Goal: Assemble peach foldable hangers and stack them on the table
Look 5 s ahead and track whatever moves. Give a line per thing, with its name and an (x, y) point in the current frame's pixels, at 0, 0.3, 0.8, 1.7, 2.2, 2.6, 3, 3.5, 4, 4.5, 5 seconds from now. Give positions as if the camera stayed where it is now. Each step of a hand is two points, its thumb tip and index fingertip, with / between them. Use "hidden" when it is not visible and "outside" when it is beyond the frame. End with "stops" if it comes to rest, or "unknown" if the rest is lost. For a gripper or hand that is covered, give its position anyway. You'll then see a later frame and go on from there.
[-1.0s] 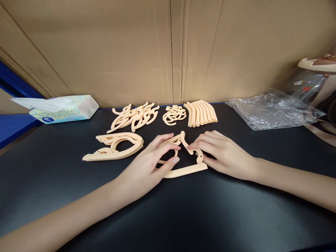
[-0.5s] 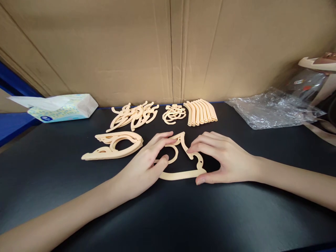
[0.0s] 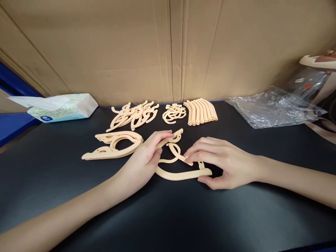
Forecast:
left hand: (164, 147)/(174, 136) (169, 144)/(175, 135) (175, 155)/(181, 145) (173, 160)/(187, 149) (173, 160)/(186, 149) (175, 159)/(182, 144) (175, 159)/(183, 145) (175, 161)/(183, 147) (162, 157)/(181, 143) (161, 153)/(181, 142) (166, 152)/(181, 145)
right hand: (200, 176)/(189, 166) (203, 165)/(188, 166) (204, 160)/(187, 159) (201, 155)/(188, 151) (199, 154)/(188, 150) (198, 152)/(190, 147) (199, 152)/(191, 148) (198, 152)/(191, 148) (200, 151)/(190, 147) (201, 149)/(192, 144) (201, 147)/(193, 145)

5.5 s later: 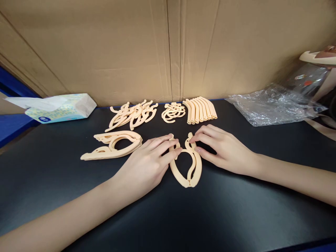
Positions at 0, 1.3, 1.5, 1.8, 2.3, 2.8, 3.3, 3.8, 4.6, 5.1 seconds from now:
peach foldable hanger: (185, 160) (189, 155) (188, 155) (184, 157) (183, 159) (182, 155) (182, 154) (179, 154) (111, 131) (112, 140)
left hand: (168, 156)/(182, 151) (178, 165)/(180, 155) (179, 166)/(180, 155) (182, 172)/(181, 143) (184, 181)/(182, 140) (184, 174)/(180, 139) (183, 174)/(181, 139) (180, 170)/(184, 139) (116, 139)/(118, 118) (112, 151)/(119, 126)
right hand: (196, 148)/(190, 146) (195, 151)/(193, 147) (195, 152)/(190, 148) (195, 165)/(187, 151) (196, 181)/(183, 153) (196, 145)/(203, 150) (199, 155)/(210, 156) (198, 151)/(204, 160) (197, 142)/(195, 149) (196, 144)/(195, 152)

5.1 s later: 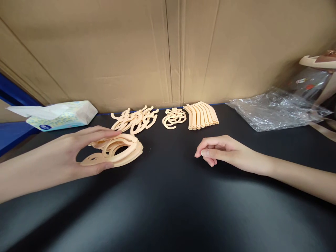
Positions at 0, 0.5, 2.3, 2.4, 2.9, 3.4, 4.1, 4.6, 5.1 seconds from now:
left hand: (112, 161)/(120, 133) (112, 163)/(121, 136) (97, 160)/(109, 130) (97, 159)/(108, 130) (93, 163)/(107, 132) (94, 160)/(107, 130) (101, 154)/(109, 127) (99, 159)/(106, 123) (136, 152)/(134, 119)
right hand: (200, 153)/(198, 161) (199, 154)/(197, 162) (200, 154)/(197, 162) (200, 154)/(197, 162) (200, 155)/(198, 163) (200, 155)/(197, 163) (199, 155)/(197, 163) (200, 156)/(197, 163) (201, 159)/(197, 165)

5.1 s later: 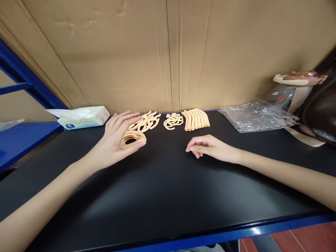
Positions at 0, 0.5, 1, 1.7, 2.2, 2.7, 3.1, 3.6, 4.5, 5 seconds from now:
pair of peach hanger arms: hidden hidden hidden hidden (205, 117) (205, 117) (205, 117) (204, 118) (199, 109) (182, 139)
left hand: (145, 141)/(144, 119) (151, 149)/(159, 134) (158, 145)/(161, 141) (145, 117)/(144, 120) (182, 153)/(184, 141) (180, 151)/(181, 141) (180, 150)/(181, 140) unknown
right hand: (190, 148)/(188, 154) (190, 149)/(188, 154) (190, 149)/(188, 155) (190, 149)/(188, 155) (189, 150)/(188, 155) (202, 110)/(203, 108) (197, 113)/(203, 109) (200, 113)/(202, 107) (195, 110)/(196, 103) (183, 140)/(183, 141)

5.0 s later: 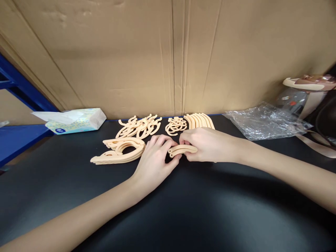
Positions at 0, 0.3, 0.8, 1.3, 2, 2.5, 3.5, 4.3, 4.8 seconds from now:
pair of peach hanger arms: (189, 149) (189, 151) (190, 152) (190, 153) (191, 154) (191, 154) (192, 180) stops
peach hanger hook: hidden hidden hidden hidden hidden (179, 123) (173, 151) (169, 156) (168, 155)
left hand: (178, 154)/(178, 149) (178, 156)/(177, 154) (177, 156)/(175, 155) (176, 156)/(175, 155) (176, 157)/(176, 155) (176, 156)/(176, 155) (171, 182)/(175, 180) stops
right hand: (190, 151)/(190, 152) (189, 154)/(187, 153) (188, 154)/(185, 154) (179, 154)/(179, 149) (183, 135)/(179, 124) (186, 123)/(182, 121) (176, 141)/(173, 146) (176, 151)/(167, 151) (177, 151)/(166, 150)

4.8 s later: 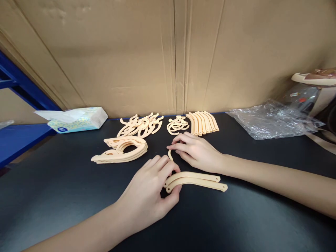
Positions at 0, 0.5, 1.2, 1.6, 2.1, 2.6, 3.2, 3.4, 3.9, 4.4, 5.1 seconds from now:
peach hanger end piece: hidden hidden (125, 127) (124, 127) (122, 125) (124, 113) (169, 148) (168, 148) (188, 133) (200, 159) (198, 157)
peach hanger end piece: hidden hidden hidden hidden hidden (125, 123) (125, 123) (125, 123) (125, 123) (128, 122) (116, 103)
left hand: (175, 182)/(179, 180) (179, 181)/(178, 167) (122, 123)/(122, 118) (125, 129)/(124, 123) (123, 128)/(118, 131) (119, 119)/(117, 122) (155, 148)/(151, 159) (156, 151)/(152, 160) (120, 120)/(124, 118) (120, 124)/(125, 128) (116, 114)/(115, 114)
right hand: (179, 150)/(168, 150) (176, 152)/(167, 149) (177, 150)/(170, 151) (176, 151)/(171, 154) (176, 151)/(170, 154) (179, 145)/(170, 138) (177, 150)/(172, 135) (178, 149)/(170, 141) (200, 127)/(202, 130) (208, 150)/(212, 153) (212, 151)/(210, 155)

